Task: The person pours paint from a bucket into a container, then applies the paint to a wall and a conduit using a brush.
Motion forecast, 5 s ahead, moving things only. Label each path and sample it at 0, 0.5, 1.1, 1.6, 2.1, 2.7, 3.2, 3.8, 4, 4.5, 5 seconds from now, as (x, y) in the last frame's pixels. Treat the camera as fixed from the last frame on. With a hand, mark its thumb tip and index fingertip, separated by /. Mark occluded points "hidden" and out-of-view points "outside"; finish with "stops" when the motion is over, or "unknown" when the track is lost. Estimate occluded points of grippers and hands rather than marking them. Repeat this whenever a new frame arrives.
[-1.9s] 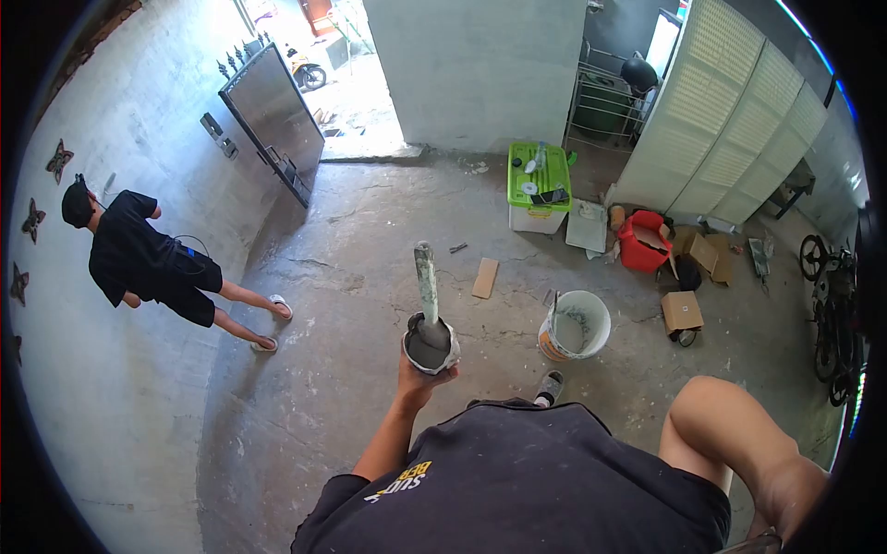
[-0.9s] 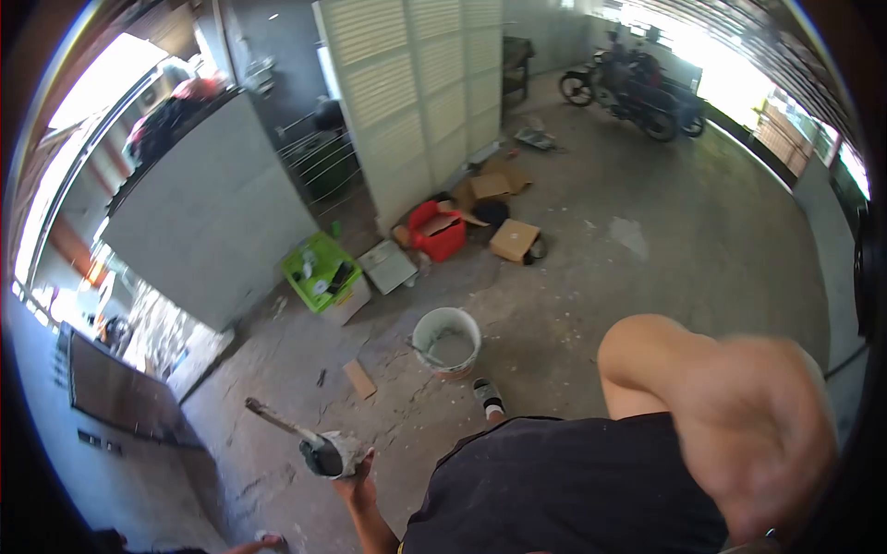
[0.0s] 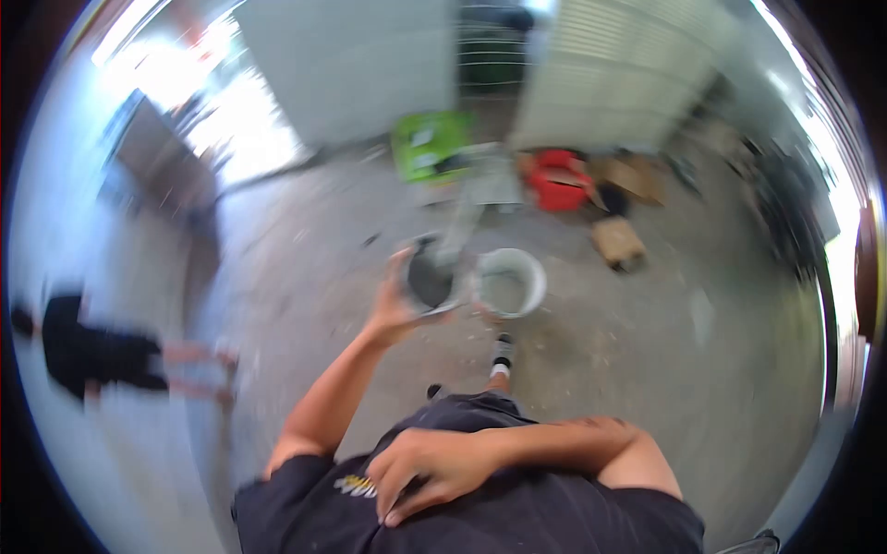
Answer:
small paint-covered container: (431, 277) (427, 272) (410, 275) (443, 267) (432, 294) (447, 283) (452, 275) (430, 312) (430, 323) (455, 271) (471, 260)
paintbrush: (462, 224) (453, 216) (425, 215) (486, 200) (402, 263) (414, 267) (421, 257) (400, 302) (413, 310) (441, 242) (465, 241)
white paint bucket: (507, 283) (507, 283) (507, 283) (507, 283) (507, 283) (507, 283) (509, 296) (501, 277) (511, 262) (521, 204) (515, 197)
wooden stirring stick: (482, 282) (482, 282) (482, 282) (482, 282) (482, 282) (486, 269) (530, 284) (525, 260) (536, 243) (547, 174) (539, 160)
left hand: (452, 315)/(423, 245) (436, 329)/(414, 242) (424, 331)/(396, 246) (458, 309)/(421, 238) (461, 304)/(431, 280) (468, 284)/(440, 275) (474, 279)/(440, 267) (453, 313)/(424, 302) (454, 325)/(426, 310) (471, 278)/(439, 273) (490, 263)/(458, 254)
right hand: (400, 524)/(389, 514) (375, 477)/(355, 490) (370, 496)/(356, 491) (479, 332)/(460, 339) (528, 323)/(532, 329) (482, 268)/(484, 264) (531, 275)/(542, 272) (517, 261)/(525, 255) (529, 243)/(536, 236) (544, 172)/(548, 164) (534, 157)/(540, 150)

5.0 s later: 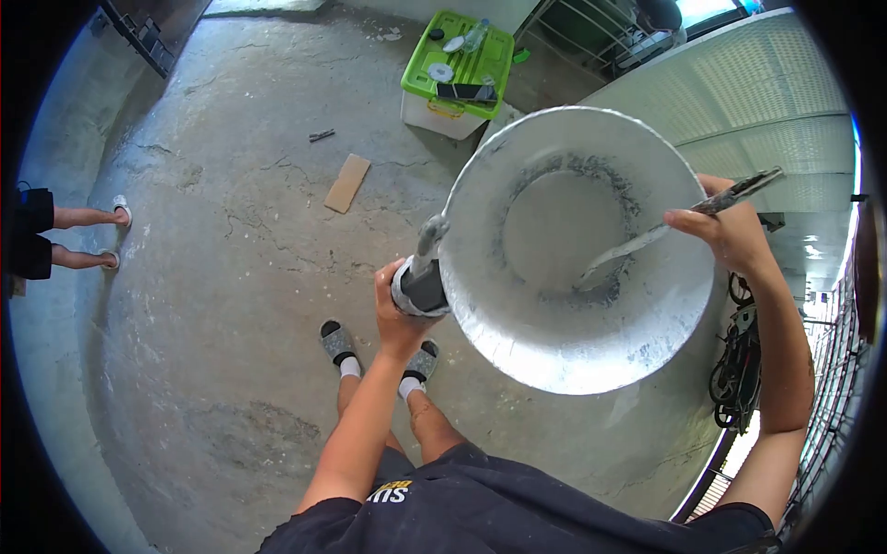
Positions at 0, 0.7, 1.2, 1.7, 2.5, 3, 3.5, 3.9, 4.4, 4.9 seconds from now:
small paint-covered container: (419, 287) (434, 295) (423, 301) (426, 310) (399, 324) (401, 313) (401, 307) (405, 308) (409, 305) (415, 299)
paintbrush: (427, 247) (460, 258) (433, 263) (455, 268) (407, 285) (405, 273) (416, 265) (429, 271) (435, 265) (445, 261)
white paint bucket: (577, 249) (558, 259) (560, 253) (539, 267) (527, 260) (518, 267) (496, 263) (481, 266) (468, 273) (448, 282)
wooden stirring stick: (674, 226) (661, 208) (662, 209) (649, 207) (624, 220) (461, 237) (458, 247) (456, 251) (461, 252) (464, 244)
left hand: (449, 307)/(402, 265) (458, 305)/(413, 276) (444, 310)/(394, 287) (448, 321)/(401, 294) (422, 332)/(367, 311) (423, 325)/(369, 300) (424, 318)/(375, 294) (429, 318)/(381, 293) (427, 317)/(389, 287) (433, 310)/(398, 280)
right hand: (671, 214)/(679, 205) (647, 209)/(662, 198) (650, 204)/(664, 197) (634, 207)/(658, 200) (627, 232)/(626, 208) (648, 203)/(646, 213) (616, 202)/(628, 206) (596, 222)/(616, 220) (583, 234)/(612, 232) (580, 254)/(618, 247)

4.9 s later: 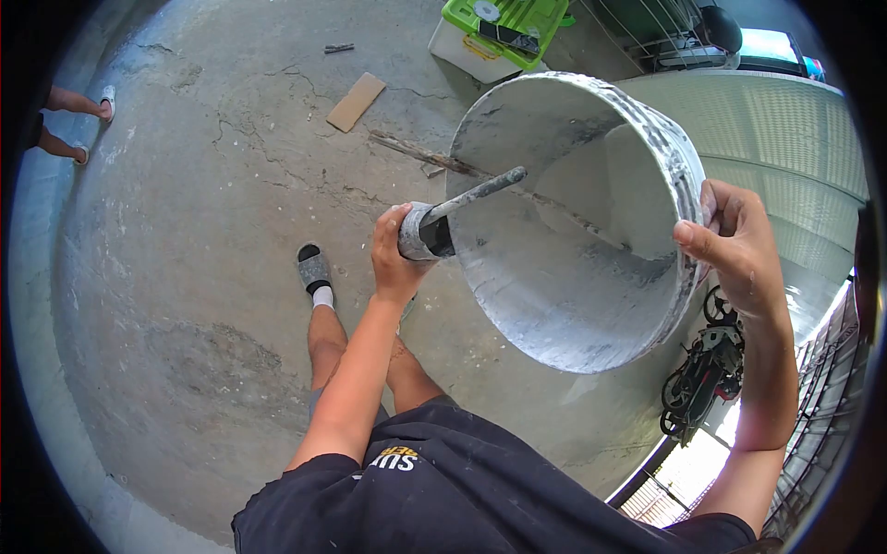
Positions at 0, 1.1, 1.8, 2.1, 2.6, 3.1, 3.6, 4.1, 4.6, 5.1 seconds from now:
small paint-covered container: (424, 233) (434, 224) (444, 220) (448, 216) stops
paintbrush: (467, 197) (480, 190) (491, 187) (494, 186) (496, 184) stops
white paint bucket: (577, 222) (592, 219) (598, 217) (600, 218) (604, 218) (604, 218) (605, 218) (606, 218) (610, 218) (613, 220)
wooden stirring stick: (499, 183) (511, 178) (526, 177) (526, 175) (527, 173) (528, 174) stops
left hand: (440, 248)/(410, 207) (454, 239)/(422, 199) (461, 235)/(431, 195) (467, 233)/(436, 192) unknown
right hand: (676, 232)/(693, 236) (687, 244)/(714, 243) (693, 241)/(718, 235) (691, 251)/(718, 240) (701, 250)/(723, 239) (703, 251)/(723, 237) (703, 248)/(721, 234) (700, 258)/(720, 237) (704, 259)/(731, 252) (705, 268)/(740, 260)

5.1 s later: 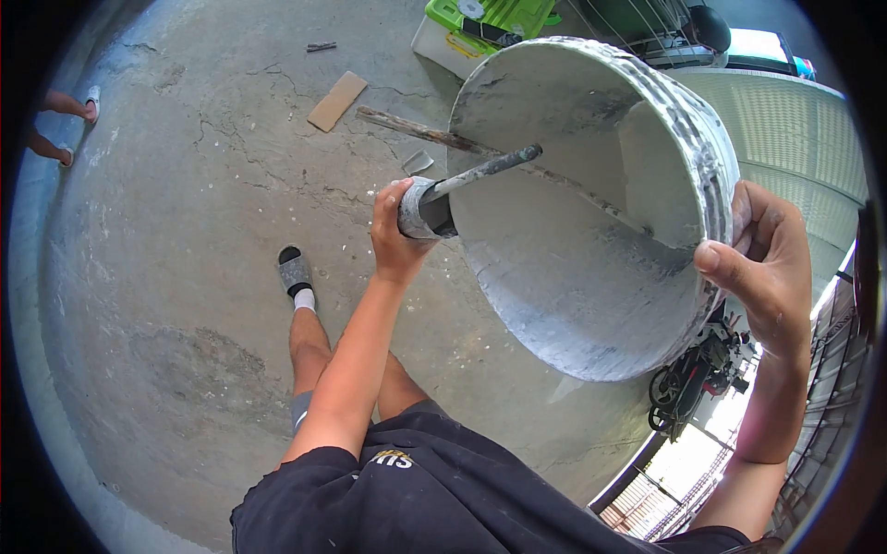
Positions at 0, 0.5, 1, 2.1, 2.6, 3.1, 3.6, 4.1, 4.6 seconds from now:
small paint-covered container: (425, 208) (423, 208) hidden (317, 227) (288, 196) (392, 199) (473, 247) (543, 304) (557, 315)
paintbrush: (474, 173) (473, 174) hidden (304, 177) (205, 151) (312, 136) (434, 187) (637, 339) (641, 361)
white paint bucket: (592, 209) (590, 208) (587, 206) (513, 216) (441, 229) (439, 267) (448, 276) (459, 274) (459, 274)
wooden stirring stick: (507, 161) (502, 159) (499, 160) (454, 167) (427, 198) (443, 225) (457, 239) (483, 245) (483, 245)
right hand: (692, 258)/(729, 250) (695, 261)/(736, 251) (687, 251)/(725, 244) (607, 233)/(606, 229) (486, 261)/(491, 263) (471, 304)/(471, 304) (480, 310)/(480, 307) (629, 348)/(640, 332) (638, 378)/(650, 373)

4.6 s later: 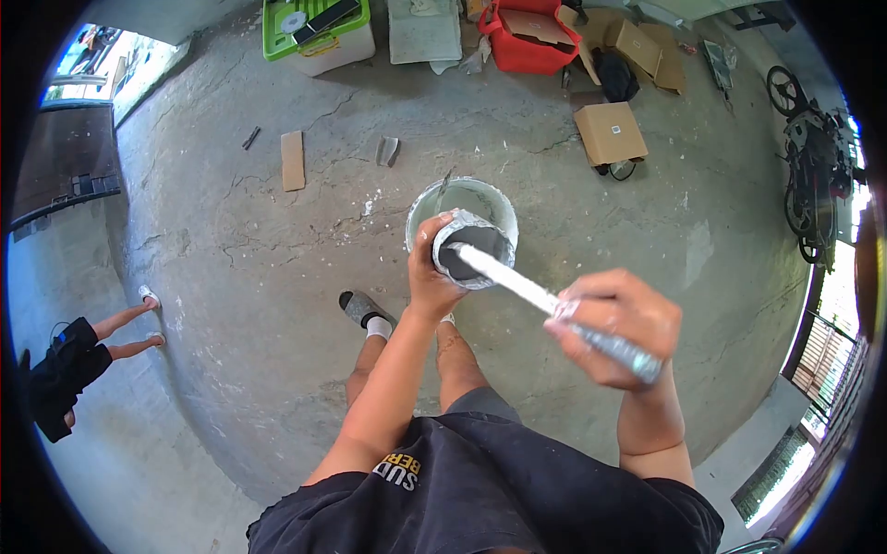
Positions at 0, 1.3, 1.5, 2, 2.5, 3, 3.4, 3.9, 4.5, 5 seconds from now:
small paint-covered container: (471, 251) (410, 341) (390, 375) (440, 358) (473, 324) (467, 297) (455, 304) (438, 306) (393, 324) (378, 339)
paintbrush: (538, 295) (519, 398) (516, 472) (572, 425) (638, 401) (617, 399) (626, 314) (517, 276) (512, 254) (493, 243)
white paint bucket: (462, 208) (462, 208) (462, 208) (462, 208) (462, 208) (462, 208) (462, 208) (462, 208) (462, 231) (463, 234)
left hand: (494, 277)/(446, 218) (444, 353)/(381, 327) (433, 382)/(362, 367) (481, 367)/(417, 348) (507, 341)/(446, 310) (505, 313)/(436, 284) (505, 314)/(435, 292) (485, 311)/(428, 291) (447, 322)/(383, 309) (428, 337)/(371, 327)
right hand: (555, 323)/(563, 313) (590, 413)/(598, 396) (587, 492)/(596, 473) (653, 439)/(656, 418) (706, 426)/(708, 408) (649, 432)/(655, 439) (676, 343)/(673, 329) (527, 278)/(524, 272) (512, 256)/(510, 252) (493, 247)/(491, 245)

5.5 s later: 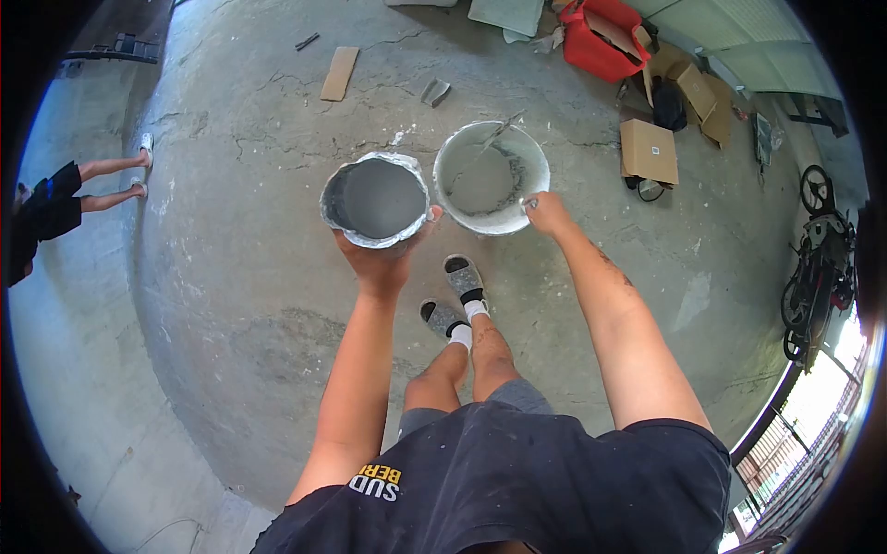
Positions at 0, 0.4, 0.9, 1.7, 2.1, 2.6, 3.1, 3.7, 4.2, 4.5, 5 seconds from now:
small paint-covered container: (376, 201) (275, 273) (139, 501) (190, 533) (167, 506) (139, 487) (127, 473) (116, 456) (106, 446) (103, 440) (98, 436)
paintbrush: (528, 204) (513, 222) (461, 281) (149, 388) (108, 385) (104, 420) (86, 380) (61, 415) hidden hidden hidden
left hand: (434, 214)/(382, 176) (328, 280)/(251, 244) (149, 519)/(129, 473) (185, 527)/(189, 529) (163, 496)/(165, 504) (133, 479)/(137, 484) (123, 466)/(126, 471) (113, 449)/(115, 453) (106, 443)/(105, 445) (102, 438)/(102, 439) (98, 435)/(98, 435)
right hand: (525, 203)/(524, 199) (519, 226)/(518, 221) (485, 280)/(482, 271) (136, 380)/(143, 377) (99, 379)/(104, 376) (96, 413)/(98, 412) (85, 380)/(85, 378) (61, 415)/(60, 414) unknown

